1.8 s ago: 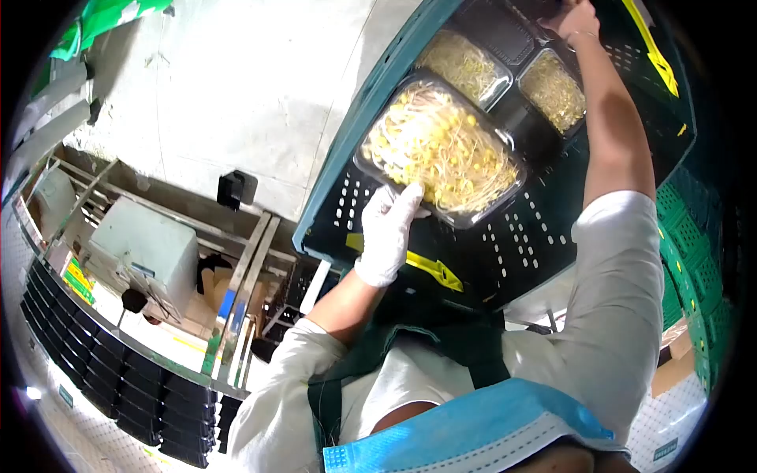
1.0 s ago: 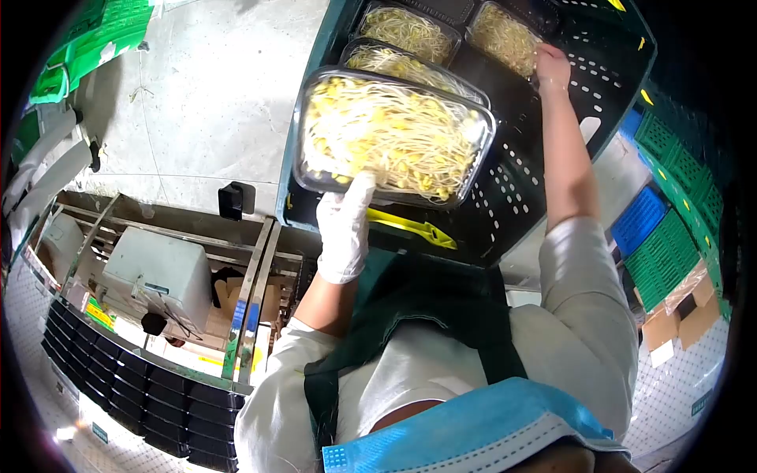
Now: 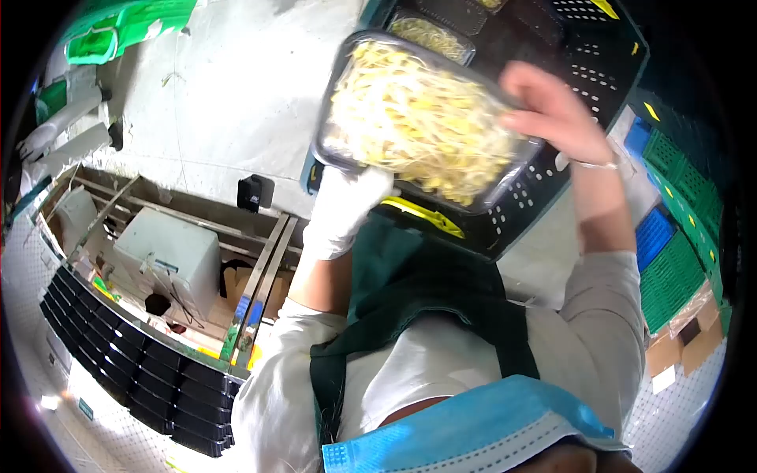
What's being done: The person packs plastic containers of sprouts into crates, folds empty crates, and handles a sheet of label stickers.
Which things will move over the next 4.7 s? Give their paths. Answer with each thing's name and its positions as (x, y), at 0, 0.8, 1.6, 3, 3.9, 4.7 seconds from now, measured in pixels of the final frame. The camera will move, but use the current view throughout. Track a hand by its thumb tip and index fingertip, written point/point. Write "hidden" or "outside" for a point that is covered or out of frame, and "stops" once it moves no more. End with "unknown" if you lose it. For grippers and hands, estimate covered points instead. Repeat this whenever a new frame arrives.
stack of black sprout containers: (423, 122) (411, 126) (451, 124) (230, 454) (261, 449) (254, 447)
left hand: (386, 159)/(390, 157) (367, 161)/(356, 161) (419, 164)/(411, 161) (252, 423)/(250, 419) (276, 416)/(275, 414) (283, 416)/(279, 412)
right hand: (512, 113)/(505, 100) (544, 36)/(567, 21) (523, 159)/(547, 107) outside outside/(251, 468) (254, 460)/(250, 469)

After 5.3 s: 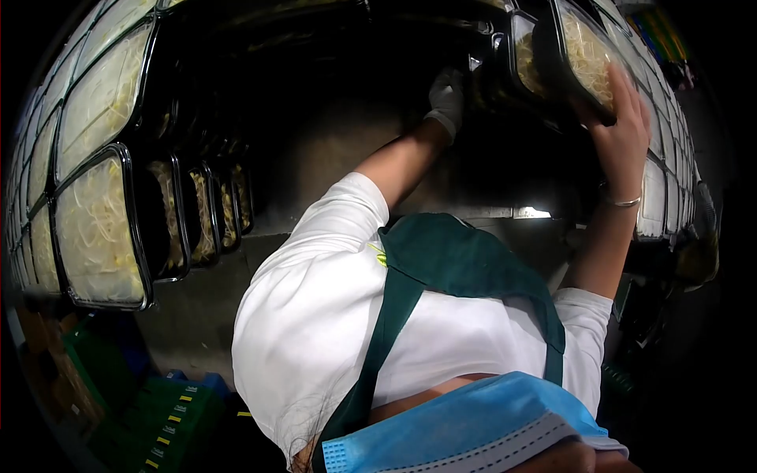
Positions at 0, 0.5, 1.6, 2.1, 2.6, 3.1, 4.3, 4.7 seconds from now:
stack of black sprout containers: (556, 65) (556, 66) (560, 59) (552, 35) (554, 15) (554, 5) (555, 2) (560, 11)
left hand: (455, 67)/(460, 67) (443, 75)/(434, 74) (468, 100)/(478, 103) (480, 63)/(484, 62) (520, 58)/(522, 64) (474, 25)/(483, 44) outside/(480, 23) outside
right hand: (580, 97)/(610, 65) (585, 98)/(613, 69) (577, 89)/(607, 64) (572, 56)/(602, 25) (566, 24)/(592, 1) (569, 33)/(592, 5) (575, 32)/(598, 6) (558, 53)/(611, 17)

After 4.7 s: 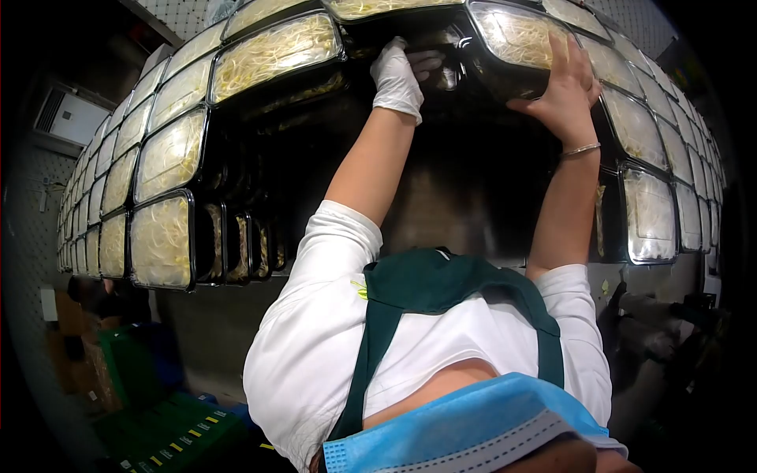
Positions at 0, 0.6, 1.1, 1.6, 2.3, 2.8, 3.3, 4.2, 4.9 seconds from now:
stack of black sprout containers: (506, 50) (504, 47) (506, 41) (520, 43) (518, 27) (421, 13) (472, 33) (463, 59) hidden
left hand: (399, 38)/(408, 43) (396, 47)/(398, 47) (518, 89)/(510, 109) (500, 53)/(503, 58) (465, 55)/(486, 84) (423, 46)/(453, 65) (423, 62)/(439, 74) unknown
right hand: (517, 93)/(551, 33) (551, 70)/(567, 45) (560, 67)/(561, 37) (575, 39)/(577, 34) (551, 48)/(552, 32) outside outside unknown

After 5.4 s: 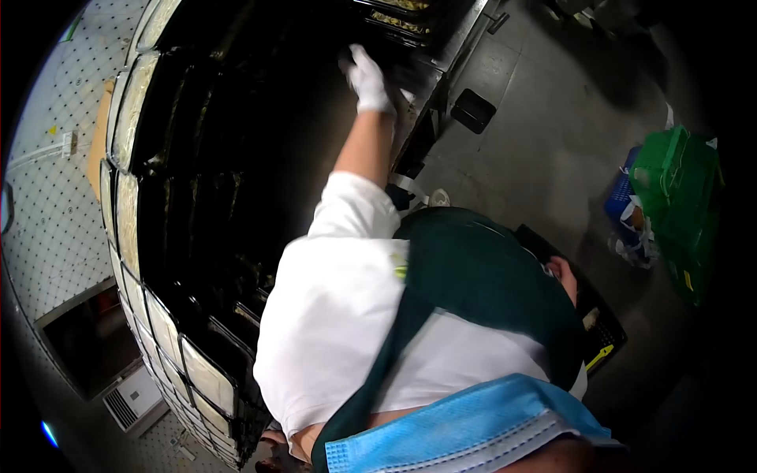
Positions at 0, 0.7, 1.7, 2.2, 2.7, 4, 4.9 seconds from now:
black plastic container of sprouts: hidden hidden hidden hidden hidden (564, 286) (367, 235)
black plastic container of sprouts: hidden hidden hidden hidden hidden (571, 328) (530, 230)
left hand: (359, 42)/(357, 44) outside outside/(339, 17) outside (348, 10)/(347, 13) (556, 292)/(556, 305) (380, 271)/(380, 243)
right hand: (545, 269)/(552, 258) (557, 270)/(566, 263) (568, 247)/(577, 238) (565, 237)/(571, 229) (566, 245)/(577, 234) (555, 335)/(551, 337) (581, 201)/(561, 181)

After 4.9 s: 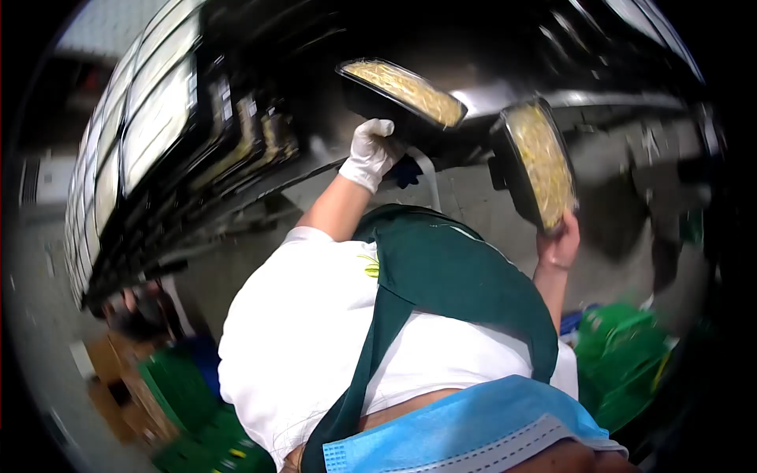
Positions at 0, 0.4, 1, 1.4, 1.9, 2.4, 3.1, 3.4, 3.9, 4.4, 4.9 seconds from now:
black plastic container of sprouts: (400, 97) (319, 78) hidden hidden hidden hidden hidden hidden hidden hidden hidden
black plastic container of sprouts: (535, 163) (369, 61) (327, 49) (308, 53) stops
black plastic container of sprouts: hidden hidden (418, 357) (418, 357) (418, 357) (418, 357) (422, 345) (423, 365) (355, 260) (417, 2) (406, 24)
black plastic container of sprouts: hidden hidden hidden (423, 372) (423, 372) (423, 372) (421, 378) (420, 381) (419, 410) (347, 150) (425, 67)
left hand: (386, 128)/(403, 111) (345, 100)/(363, 104) (368, 154)/(374, 147) (456, 315)/(457, 310) (462, 343)/(462, 340) (475, 357)/(474, 354) (428, 372)/(418, 387) (428, 374)/(423, 389) (436, 422)/(423, 409) (339, 195)/(336, 153) (399, 95)/(415, 70)
right hand: (567, 211)/(557, 192) (415, 44)/(412, 44) (349, 28)/(341, 36) (397, 142)/(372, 110) (399, 145)/(375, 119) (402, 152)/(387, 124) (410, 345)/(402, 338) (412, 367)/(406, 361) (401, 236)/(406, 228) (478, 20)/(485, 20) (461, 44)/(457, 52)

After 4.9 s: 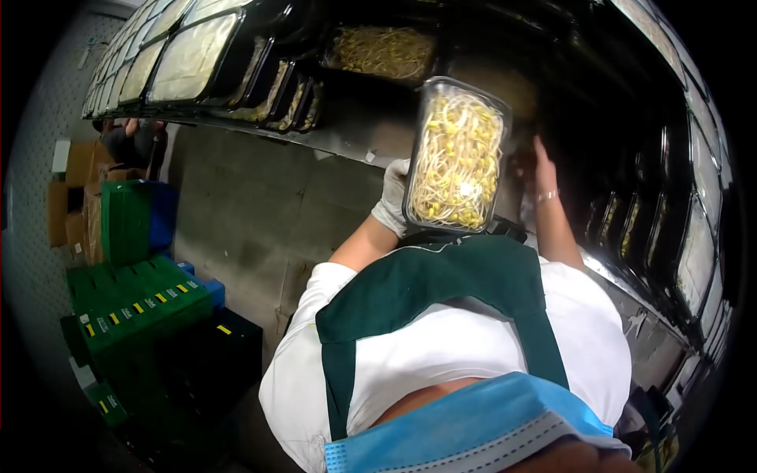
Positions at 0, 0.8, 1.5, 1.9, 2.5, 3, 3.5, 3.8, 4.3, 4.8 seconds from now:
black plastic container of sprouts: (457, 157) (574, 138) (568, 120) (570, 120) (576, 133) (575, 134) (568, 122) stops
left hand: (414, 165)/(450, 150) (482, 96)/(484, 103) (486, 94)/(497, 120) (467, 95)/(480, 111) (561, 137)/(551, 105) (572, 160)/(585, 127) (549, 156)/(543, 144) (407, 85)/(417, 94) (385, 76)/(388, 82) (375, 77)/(379, 81)
right hand: (529, 142)/(521, 143) (589, 161)/(583, 156) (584, 144)/(574, 147) (582, 142)/(575, 145) (575, 158)/(572, 156) (585, 162)/(581, 159) (582, 155)/(574, 152) (498, 139)/(493, 141) (442, 53)/(406, 84) (428, 49)/(402, 82)

